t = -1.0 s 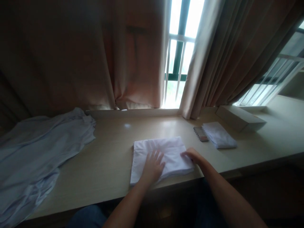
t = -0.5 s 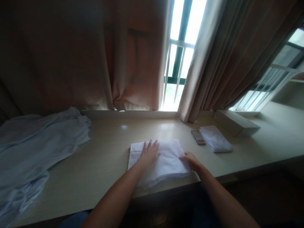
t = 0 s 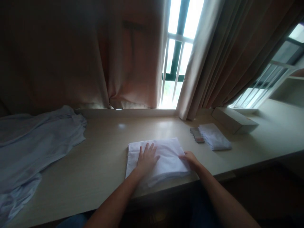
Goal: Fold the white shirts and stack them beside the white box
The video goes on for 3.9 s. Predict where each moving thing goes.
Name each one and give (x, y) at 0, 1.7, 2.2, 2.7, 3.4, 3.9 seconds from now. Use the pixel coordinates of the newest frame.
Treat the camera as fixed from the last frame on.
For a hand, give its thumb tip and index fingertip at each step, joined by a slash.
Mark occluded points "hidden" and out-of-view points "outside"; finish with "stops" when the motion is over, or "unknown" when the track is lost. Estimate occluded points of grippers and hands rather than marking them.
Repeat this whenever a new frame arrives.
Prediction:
white shirt: (158, 161) (150, 164) (142, 167) stops
left hand: (159, 157)/(157, 147) (151, 149)/(152, 148) unknown
right hand: (180, 158)/(179, 157) (152, 150)/(149, 143) (137, 156)/(137, 155) unknown

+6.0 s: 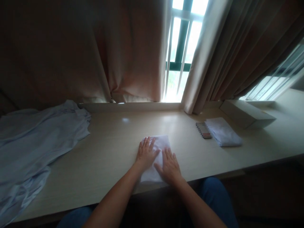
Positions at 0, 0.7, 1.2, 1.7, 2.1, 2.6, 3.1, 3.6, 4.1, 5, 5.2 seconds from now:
white shirt: (156, 160) (156, 159) (156, 161) (156, 160) (157, 160) (155, 161) (156, 160) (157, 161) (157, 160) (161, 153) (162, 147)
left hand: (158, 151)/(154, 140) (161, 179)/(156, 157) (161, 179)/(155, 157) (160, 177)/(157, 158) (161, 177)/(157, 158) (157, 152)/(153, 141) (155, 151)/(153, 142) (153, 149)/(150, 140) (149, 147)/(148, 141) (166, 147)/(162, 144) (162, 146)/(164, 144)
right hand: (156, 164)/(163, 150) (152, 149)/(160, 137) (155, 152)/(160, 140) (160, 162)/(162, 152) (160, 162)/(162, 152) (160, 162)/(162, 152) (160, 163)/(162, 153) (172, 158)/(173, 152) (165, 159)/(168, 156) (165, 161)/(165, 148) (155, 175)/(154, 152)

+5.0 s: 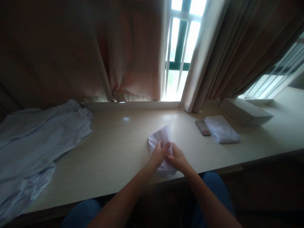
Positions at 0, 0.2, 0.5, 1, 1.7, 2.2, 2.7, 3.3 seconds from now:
white shirt: (161, 148) (163, 142) (158, 146) (153, 154) (158, 162) (163, 171) (170, 166) (168, 168)
left hand: (167, 142)/(162, 140) (163, 141)/(164, 140) (150, 152)/(153, 149) (149, 164)/(138, 153) (158, 182)/(150, 164) (167, 192)/(156, 176) (155, 171)/(151, 163) (170, 158)/(169, 147)
right hand: (166, 156)/(165, 144) (156, 167)/(155, 146) (175, 148)/(174, 144) (168, 163)/(168, 155) (174, 183)/(167, 191) (173, 179)/(170, 174) (182, 174)/(180, 164) (179, 174)/(177, 165)

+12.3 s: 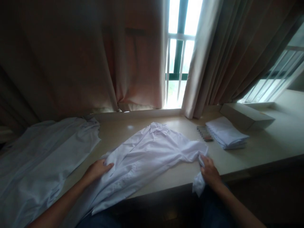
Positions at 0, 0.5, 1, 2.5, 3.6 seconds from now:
white shirt: (140, 161) (145, 162) (158, 165) (170, 171) (164, 163)
left hand: (112, 164)/(107, 165) (97, 131)/(91, 133) (101, 139)/(95, 140) (143, 185)/(148, 178) (149, 132)/(148, 131)
right hand: (203, 165)/(201, 155) (225, 123)/(222, 126) (207, 141)/(204, 139) (202, 189)/(198, 184) (171, 129)/(172, 129)

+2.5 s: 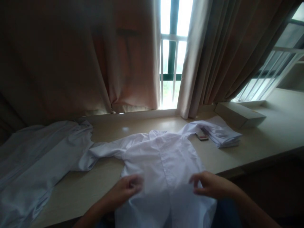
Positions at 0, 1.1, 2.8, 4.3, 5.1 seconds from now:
white shirt: (164, 172) (160, 165) (157, 165) stops
left hand: (136, 188)/(141, 181) (144, 133)/(143, 133) unknown
right hand: (196, 189)/(192, 185) (166, 130)/(167, 130) (178, 134)/(178, 130) (178, 150)/(179, 142) (180, 152)/(182, 144)

